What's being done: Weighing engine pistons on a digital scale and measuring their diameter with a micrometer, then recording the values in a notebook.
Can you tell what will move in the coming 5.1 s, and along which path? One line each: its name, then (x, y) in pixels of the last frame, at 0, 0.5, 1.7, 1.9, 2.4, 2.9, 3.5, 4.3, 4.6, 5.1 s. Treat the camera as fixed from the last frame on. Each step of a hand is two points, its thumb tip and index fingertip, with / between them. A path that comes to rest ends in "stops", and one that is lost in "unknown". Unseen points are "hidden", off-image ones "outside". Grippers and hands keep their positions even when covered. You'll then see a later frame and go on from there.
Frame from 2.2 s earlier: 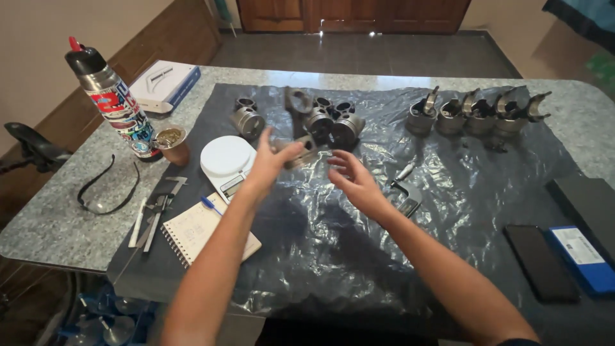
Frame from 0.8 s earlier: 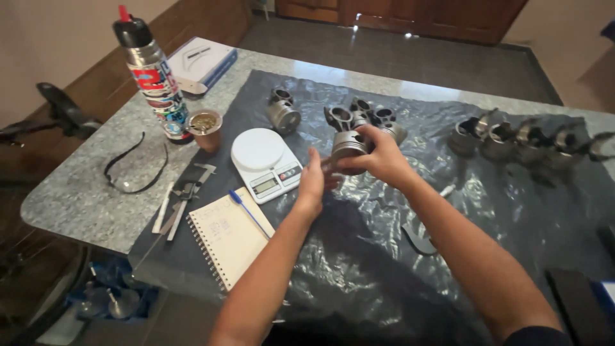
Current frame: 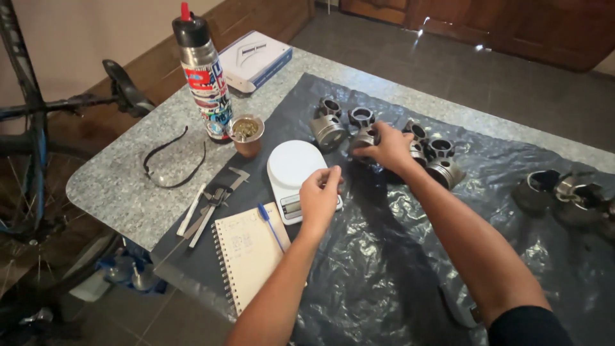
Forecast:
metal piston with connecting rod: (415, 144) (415, 144) (407, 140) (414, 166) (427, 259) (420, 252) (421, 263) (416, 267) (417, 264) (427, 258)
left hand: (339, 167)/(339, 173) (350, 175)/(350, 178) (406, 223)/(405, 221) (412, 222)/(393, 198) (444, 293)/(439, 249) (435, 296)/(429, 228) (426, 309)/(429, 241) (411, 296)/(435, 248) (411, 293)/(423, 242) (422, 294)/(418, 240)
right hand: (351, 154)/(371, 128) (352, 163)/(365, 132) (393, 163)/(415, 132) (401, 189)/(424, 157) (425, 279)/(439, 264) (421, 285)/(458, 236) (414, 288)/(453, 233) (414, 292)/(434, 245) (414, 292)/(426, 255) (445, 268)/(454, 255)

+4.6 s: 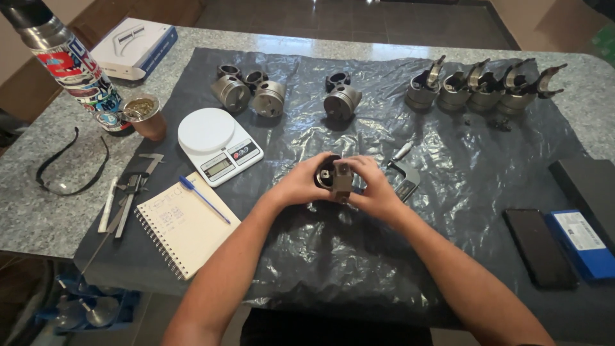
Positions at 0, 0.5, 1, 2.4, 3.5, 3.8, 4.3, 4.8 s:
metal piston with connecting rod: (335, 176) (343, 168) (334, 165) (354, 161) stops
grey outside micrometer: (407, 179) (407, 179) (407, 179) (401, 198) (361, 187) stops
left hand: (334, 199)/(334, 156) (342, 195)/(329, 155) (352, 191)/(332, 169) (362, 197)/(354, 197) (338, 163)/(332, 154) stops
right hand: (336, 197)/(338, 163) (357, 169)/(361, 157) (334, 161)/(339, 148) (404, 174)/(407, 165) (381, 173)/(379, 167) (380, 171)/(379, 165) (380, 164)/(379, 162) (426, 151)/(422, 164)

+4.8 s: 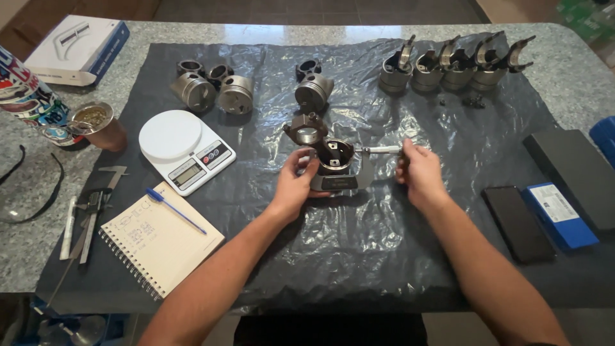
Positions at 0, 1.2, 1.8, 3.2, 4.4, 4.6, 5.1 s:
left hand: (314, 158)/(312, 150) (313, 158)/(310, 149) (316, 159)/(310, 147) (327, 164)/(308, 147) stops
right hand: (405, 138)/(402, 152) (402, 150)/(404, 138) (403, 145)/(400, 144) (402, 137)/(400, 148) (400, 146)/(398, 148) (399, 143)/(397, 150) (400, 135)/(399, 155)

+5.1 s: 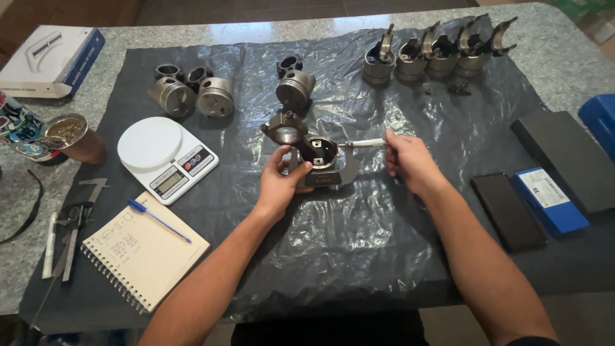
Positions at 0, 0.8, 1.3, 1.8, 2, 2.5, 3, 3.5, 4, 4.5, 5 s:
right hand: (384, 129)/(384, 150) (383, 137)/(381, 147) (384, 140)/(384, 143) (383, 137)/(382, 147) (382, 136)/(381, 146) (383, 136)/(382, 146) (384, 137)/(384, 147) (385, 138)/(385, 149) (384, 138)/(387, 154) (384, 138)/(383, 146) (384, 144)/(384, 150)

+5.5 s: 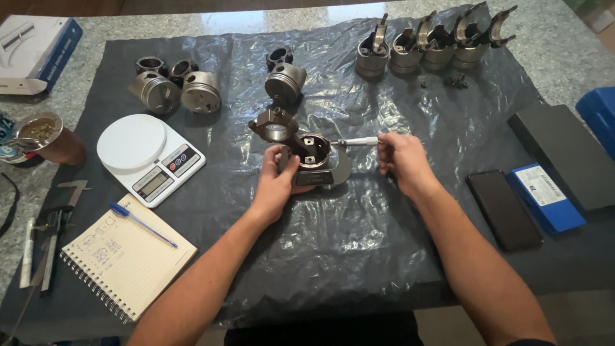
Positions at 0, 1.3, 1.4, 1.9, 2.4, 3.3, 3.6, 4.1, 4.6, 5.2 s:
right hand: (379, 136)/(378, 147) (380, 137)/(379, 146) (380, 136)/(379, 147) (380, 135)/(380, 148) (379, 133)/(382, 151) (379, 132)/(384, 151) (378, 134)/(384, 151) (382, 137)/(384, 143) (382, 140)/(391, 138) (382, 137)/(381, 135)

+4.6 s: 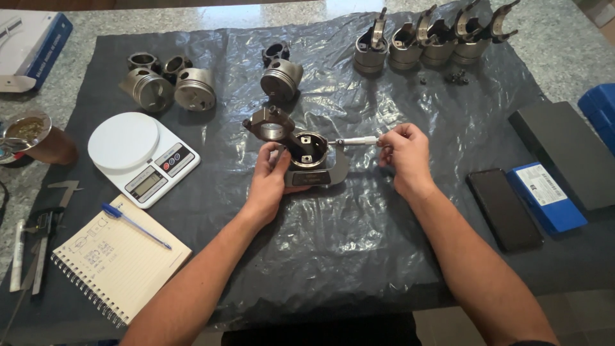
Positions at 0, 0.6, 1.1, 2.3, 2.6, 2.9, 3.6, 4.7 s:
left hand: (286, 151)/(284, 146) (291, 155)/(283, 145) (293, 155)/(283, 145) (293, 156)/(284, 145) (293, 156)/(284, 145) (293, 155)/(284, 145) (293, 154)/(283, 145) (303, 159)/(286, 140)
right hand: (381, 139)/(390, 136) (380, 136)/(380, 133) stops

